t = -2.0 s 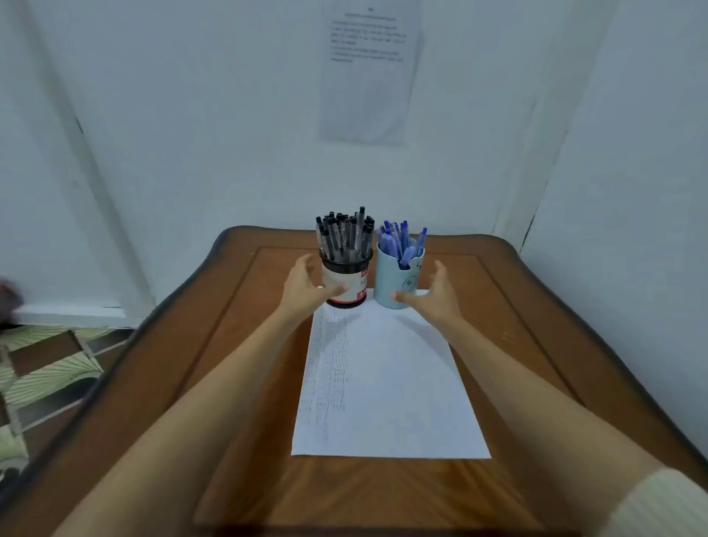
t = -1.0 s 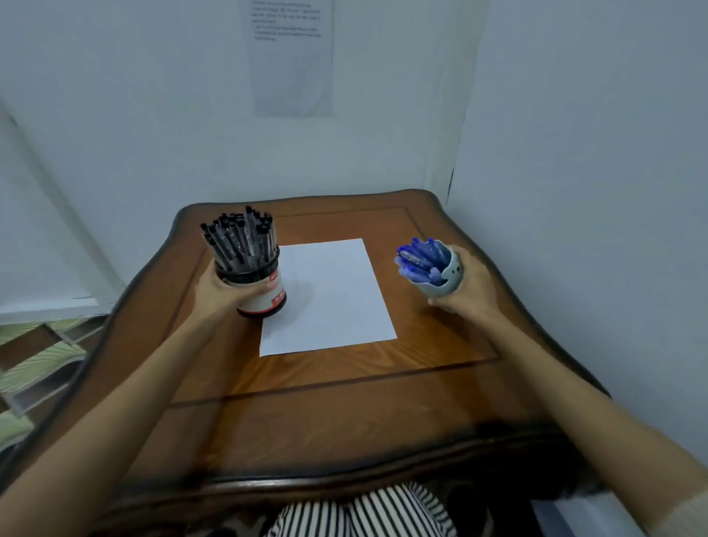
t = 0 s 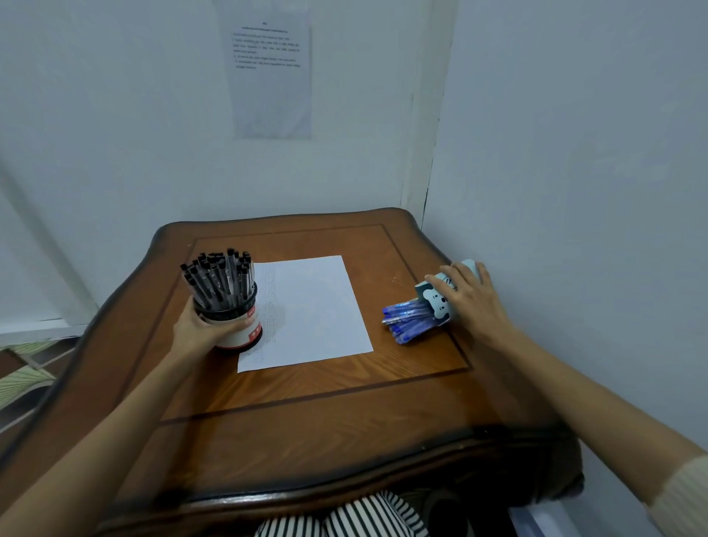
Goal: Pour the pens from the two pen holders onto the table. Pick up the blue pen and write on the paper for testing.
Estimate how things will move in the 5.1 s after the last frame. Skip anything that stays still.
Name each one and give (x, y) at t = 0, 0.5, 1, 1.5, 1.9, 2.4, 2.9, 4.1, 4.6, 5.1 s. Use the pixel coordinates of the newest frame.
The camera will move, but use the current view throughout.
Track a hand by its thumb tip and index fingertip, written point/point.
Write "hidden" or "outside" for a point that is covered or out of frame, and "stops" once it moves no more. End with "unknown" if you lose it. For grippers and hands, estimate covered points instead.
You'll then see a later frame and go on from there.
black mesh pen holder: (232, 322) (233, 323) (232, 321) (233, 323) (185, 308) (147, 333) (121, 342) (205, 255) (211, 256) (211, 256)
light blue pen holder: (444, 295) (442, 262) (346, 246) (325, 245) stops
bunch of black pens: (220, 280) (220, 280) (220, 278) (219, 280) (209, 285) (192, 333) (196, 346) (191, 339) (191, 339) (177, 345)
bunch of blue pens: (409, 320) (372, 331) (372, 331) (372, 331) (380, 329) (381, 330) (381, 330) (381, 330) (381, 330) (391, 325)
left hand: (254, 322)/(216, 289) (254, 322)/(217, 288) (254, 321)/(225, 288) (251, 324)/(223, 291) (215, 333)/(190, 279) (153, 369)/(162, 301) (110, 391)/(140, 316) (223, 253)/(178, 239) (246, 287)/(224, 270) (282, 330)/(275, 333)
right hand: (460, 328)/(440, 285) (457, 289)/(440, 245) (333, 256)/(363, 232) (309, 282)/(329, 260) (301, 345)/(303, 320) (294, 347)/(302, 321) (294, 349)/(302, 322) (301, 349)/(309, 348) (301, 340)/(305, 335) (321, 327)/(315, 317)

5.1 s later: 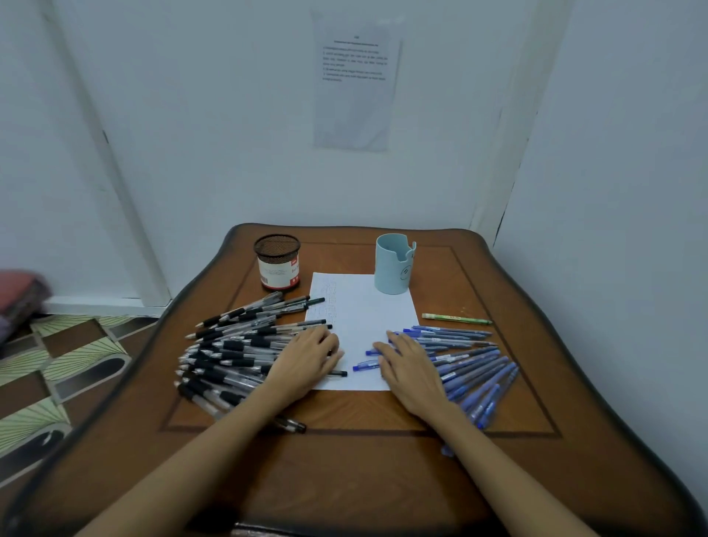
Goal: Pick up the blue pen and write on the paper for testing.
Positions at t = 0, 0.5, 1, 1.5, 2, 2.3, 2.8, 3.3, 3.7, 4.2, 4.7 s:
light blue pen holder: (394, 264) (394, 264) (394, 264) (394, 264) (394, 264) (394, 264) (385, 283) (391, 271) (408, 264) stops
bunch of black pens: (243, 357) (249, 356) (240, 350) (242, 351) (231, 348) (229, 346) (236, 349) stops
bunch of blue pens: (462, 365) (467, 362) (489, 348) (489, 342) stops
white sheet of paper: (363, 328) (363, 328) (363, 328) (363, 328) (363, 328) (367, 337) (392, 372) (393, 372) (395, 369) (381, 370) (390, 379)
left hand: (343, 351)/(333, 352) (353, 362)/(357, 334) (346, 321)/(350, 302) (368, 371)/(362, 342) (315, 361)/(322, 344) (298, 360)/(301, 332) (358, 325)/(355, 300) (398, 291)/(372, 261) (385, 299)/(393, 279) (352, 351)/(355, 333) (357, 411)/(361, 364)
right hand: (385, 355)/(375, 340) (377, 362)/(374, 330) (396, 321)/(403, 300) (372, 357)/(376, 330) (382, 363)/(383, 339) (354, 387)/(355, 361) (380, 417)/(384, 371) (384, 398)/(381, 378) (384, 399)/(380, 378) (403, 397)/(389, 372) (441, 390)/(419, 374)

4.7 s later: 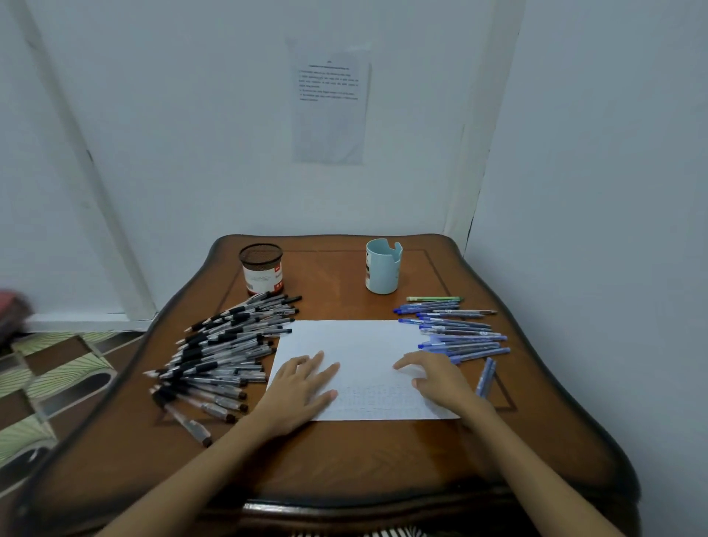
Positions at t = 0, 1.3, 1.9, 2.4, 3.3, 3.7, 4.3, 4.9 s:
translucent blue stick pen: hidden hidden hidden (443, 349) (399, 337) (383, 346) (355, 340) (325, 334)
translucent blue pen cap: hidden hidden hidden hidden (372, 320) (350, 335) (360, 338) (360, 338)
left hand: (334, 394)/(340, 357) (279, 350)/(294, 337) (256, 351)/(276, 339) (260, 355)/(270, 345) (278, 333)/(288, 324) (279, 330)/(288, 322) (279, 332)/(290, 322) (298, 324)/(303, 311)
right hand: (412, 376)/(391, 363) (404, 367)/(409, 346) (408, 371)/(408, 349) (427, 362)/(425, 340) (372, 324)/(369, 315) (347, 331)/(353, 323) (390, 341)/(381, 344) (288, 332)/(286, 338)

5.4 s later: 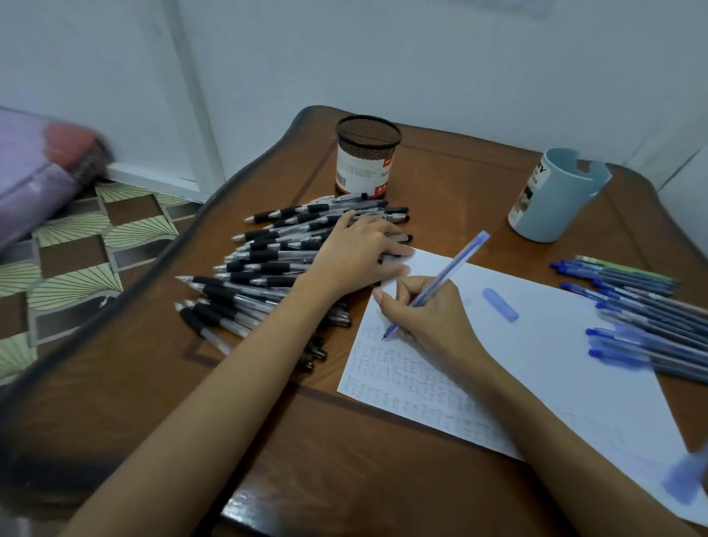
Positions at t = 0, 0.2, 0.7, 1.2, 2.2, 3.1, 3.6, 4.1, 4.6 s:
translucent blue stick pen: (436, 285) (433, 286) (433, 285) (434, 283) (606, 278) (551, 263) (516, 250) (504, 245) (500, 248)
translucent blue pen cap: (500, 304) (500, 304) (500, 304) (500, 304) (497, 302) (493, 268) (466, 242) (499, 224) (496, 223)
left hand: (409, 261)/(416, 243) (409, 262)/(416, 244) (409, 261)/(416, 242) (410, 261)/(417, 242) (505, 302)/(505, 297) (483, 274)/(502, 271) (455, 239)/(469, 234) (422, 248)/(427, 229) (419, 247)/(426, 233)
right hand: (374, 290)/(404, 319) (375, 293)/(402, 319) (379, 290)/(403, 316) (383, 291)/(403, 313) (579, 254)/(566, 262) (528, 236)/(501, 241) (529, 226)/(542, 233) (474, 265)/(498, 239) (579, 292)/(583, 283)

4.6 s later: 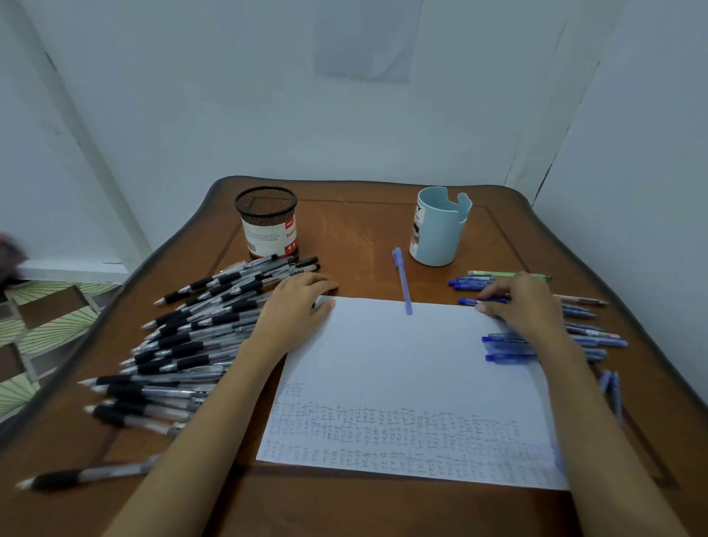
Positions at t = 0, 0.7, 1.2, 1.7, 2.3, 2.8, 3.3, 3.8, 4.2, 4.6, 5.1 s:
blue retractable pen: (503, 307) (374, 328) (421, 277) (361, 325) (336, 330) (338, 330) (336, 328) (336, 325) (362, 312) (390, 311) (432, 297)
left hand: (331, 295)/(336, 280) (299, 277)/(313, 271) stops
right hand: (473, 304)/(477, 295) (318, 328)/(350, 343) (408, 221)/(404, 262) (312, 314)/(322, 333) (291, 356)/(319, 378) (290, 356)/(317, 376) (298, 353)/(322, 372) (283, 339)/(317, 369) (362, 307)/(344, 302) (388, 267)/(362, 276) (422, 262)/(400, 267)

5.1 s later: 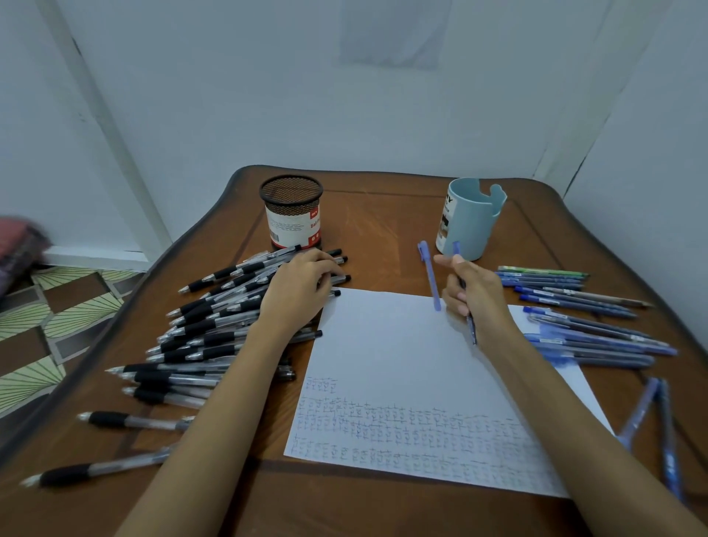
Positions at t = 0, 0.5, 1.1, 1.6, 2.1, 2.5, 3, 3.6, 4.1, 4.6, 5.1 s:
blue retractable pen: (465, 293) (456, 274) (433, 273) stops
blue retractable pen: hidden hidden hidden (543, 319) (470, 309) (414, 357) (368, 289) (376, 319) (375, 321) (379, 317) (381, 314)
right hand: (454, 256)/(430, 261) (435, 284)/(444, 248) (548, 392)/(532, 347) (497, 320)/(496, 309) (451, 245)/(444, 235) (395, 290)/(373, 269) (390, 276)/(367, 280) (321, 334)/(359, 365) (326, 337)/(352, 366) (332, 330)/(357, 357) (335, 327)/(358, 355)

